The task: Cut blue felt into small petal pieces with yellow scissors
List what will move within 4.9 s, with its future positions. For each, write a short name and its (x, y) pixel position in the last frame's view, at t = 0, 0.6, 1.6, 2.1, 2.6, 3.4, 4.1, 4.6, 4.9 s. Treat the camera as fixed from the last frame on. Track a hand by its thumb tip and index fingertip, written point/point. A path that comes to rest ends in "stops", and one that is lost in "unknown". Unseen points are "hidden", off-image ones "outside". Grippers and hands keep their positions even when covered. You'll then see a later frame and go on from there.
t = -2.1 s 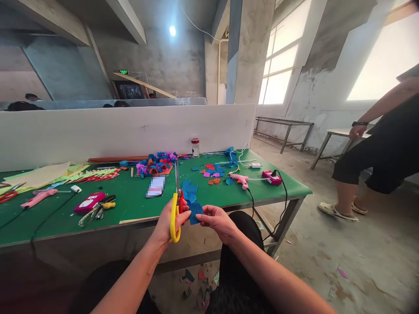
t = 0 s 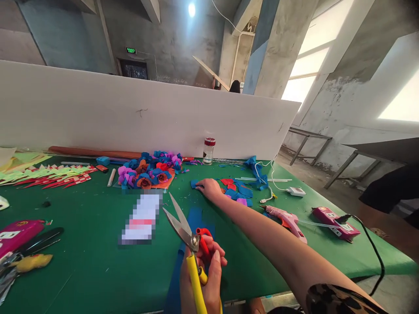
scissors with yellow and red handles: (194, 247) (199, 247) (159, 234) (107, 244) (64, 252) (71, 255) (79, 257) stops
large blue felt sheet: (186, 244) (186, 244) (186, 244) (186, 244) (186, 244) (186, 244) (195, 245) (200, 236) (199, 233)
left hand: (218, 244)/(211, 241) (219, 248)/(215, 243) (201, 239)/(193, 236) unknown
right hand: (196, 188)/(194, 186) (210, 186)/(208, 185) (271, 196)/(266, 190) (260, 206)/(254, 205) (266, 195)/(260, 194) (269, 205)/(261, 206) (252, 214)/(246, 216) stops

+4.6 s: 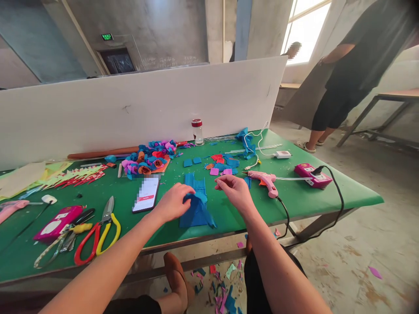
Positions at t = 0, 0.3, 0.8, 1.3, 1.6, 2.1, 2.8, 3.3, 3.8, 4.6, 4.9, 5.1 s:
large blue felt sheet: (196, 204) (196, 202) (195, 195) (175, 190) (166, 196) (188, 193) (198, 204) (196, 214) (197, 214) (199, 210) (193, 200) (191, 199)
left hand: (189, 200)/(196, 196) (190, 188)/(193, 188) (191, 224)/(199, 216) (166, 198)/(161, 197) (150, 205)/(143, 204) (167, 215)/(162, 209) (169, 196)/(171, 194) (168, 227)/(174, 228) (176, 231)/(185, 229) (180, 242)/(200, 228) (193, 217)/(195, 220) (189, 207)/(189, 213)
right hand: (217, 181)/(215, 183) (218, 181)/(216, 183) (219, 181)/(217, 184) (210, 181)/(208, 179) (206, 180)/(200, 188) (205, 184)/(201, 185) (196, 202)/(188, 197) (220, 215)/(210, 208) (204, 245)/(208, 246) (208, 238)/(214, 243) (217, 228)/(212, 241) (219, 237)/(215, 242)

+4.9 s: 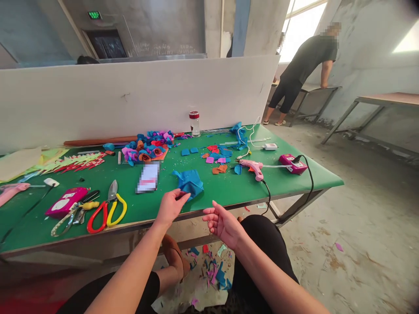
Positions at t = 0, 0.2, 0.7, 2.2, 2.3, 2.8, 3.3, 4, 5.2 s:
large blue felt sheet: (190, 183) (188, 182) (185, 180) (178, 184) stops
blue felt scrap: hidden hidden hidden hidden hidden hidden (218, 149) (211, 148) (212, 163)
left hand: (191, 194)/(192, 198) (187, 186)/(187, 192) (194, 207)/(202, 193) (209, 204)/(217, 199) stops
right hand: (211, 201)/(206, 212) (213, 205)/(209, 212) (223, 201)/(220, 207) (233, 152)/(229, 149) (232, 155)/(228, 152) (212, 154)/(214, 154) (212, 145)/(217, 146) (208, 146)/(210, 147) (218, 167)/(217, 169)

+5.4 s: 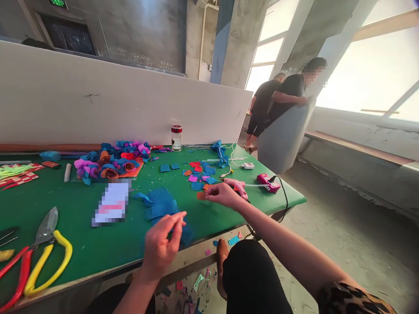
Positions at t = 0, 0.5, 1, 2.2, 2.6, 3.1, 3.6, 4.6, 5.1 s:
large blue felt sheet: (163, 211) (165, 211) (171, 221) (181, 229) (180, 231) (181, 225) (184, 227) (181, 225) (180, 229)
small orange felt piece: (202, 195) hidden hidden (193, 261) (188, 265) (195, 261) (194, 262) (193, 263) (192, 253)
left hand: (183, 222)/(189, 215) (180, 229)/(184, 231) (188, 242)/(193, 242) (192, 271)/(185, 279) (185, 267)/(181, 272) (194, 254)/(189, 261) (174, 254)/(172, 256) (181, 266)/(189, 266) (188, 267)/(192, 278)
right hand: (207, 197)/(205, 199) (190, 229)/(190, 228) (199, 241)/(199, 244) (199, 262)/(193, 261) (203, 258)/(193, 263) (206, 250)/(196, 261) (200, 262)/(196, 265) (198, 258)/(195, 264) (206, 245)/(197, 261)

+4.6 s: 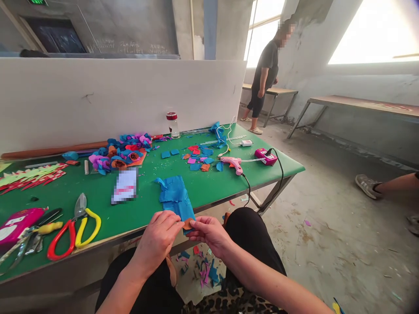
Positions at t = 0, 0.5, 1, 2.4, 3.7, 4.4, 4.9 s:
scissors with yellow and red handles: (79, 217) (79, 217) (79, 217) (79, 217) (84, 218) (140, 243) (184, 263)
large blue felt sheet: (175, 197) (175, 200) (175, 201) (177, 201) (181, 204) stops
small orange felt piece: (189, 224) (188, 218) (191, 221) (195, 222) (200, 223) (202, 219) (203, 218)
left hand: (178, 226)/(185, 226) (185, 227)/(189, 234) (186, 232)/(191, 239) (198, 228)/(193, 237) (92, 225)/(83, 233) unknown
right hand: (190, 220)/(191, 225) (198, 211)/(193, 223) (197, 213)/(193, 225) (198, 216)/(197, 227) (200, 221)/(203, 224) (202, 218)/(205, 223) (203, 218)/(206, 222)

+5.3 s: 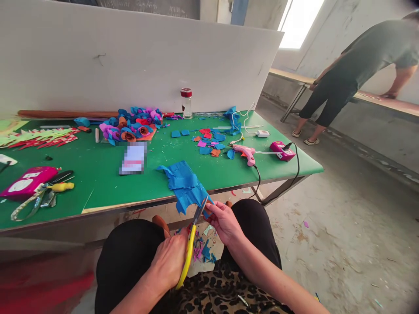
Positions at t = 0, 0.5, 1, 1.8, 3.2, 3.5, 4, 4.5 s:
scissors with yellow and red handles: (194, 227) (194, 225) (195, 225) (195, 223) (192, 211) (189, 190) (182, 204) (191, 242)
large blue felt sheet: (185, 185) (186, 185) (186, 184) (184, 186) (180, 185) (176, 175) stops
small orange felt piece: (209, 205) hidden hidden (211, 205) (213, 196) (208, 182) hidden hidden
small blue felt piece: hidden hidden hidden hidden (216, 202) (213, 187) (202, 224) (201, 245)
left hand: (189, 250)/(192, 248) (186, 247)/(192, 243) (189, 246)/(193, 244) (189, 240)/(189, 244) (181, 229)/(178, 233) (192, 210)/(178, 225) (199, 225)/(195, 219) (195, 250)/(189, 239)
right hand: (206, 203)/(210, 208) (207, 203)/(211, 208) (208, 204)/(211, 208) (209, 204)/(212, 209) (211, 195)/(214, 197) (208, 181)/(212, 182) (196, 234)/(199, 237) (197, 255)/(200, 254)

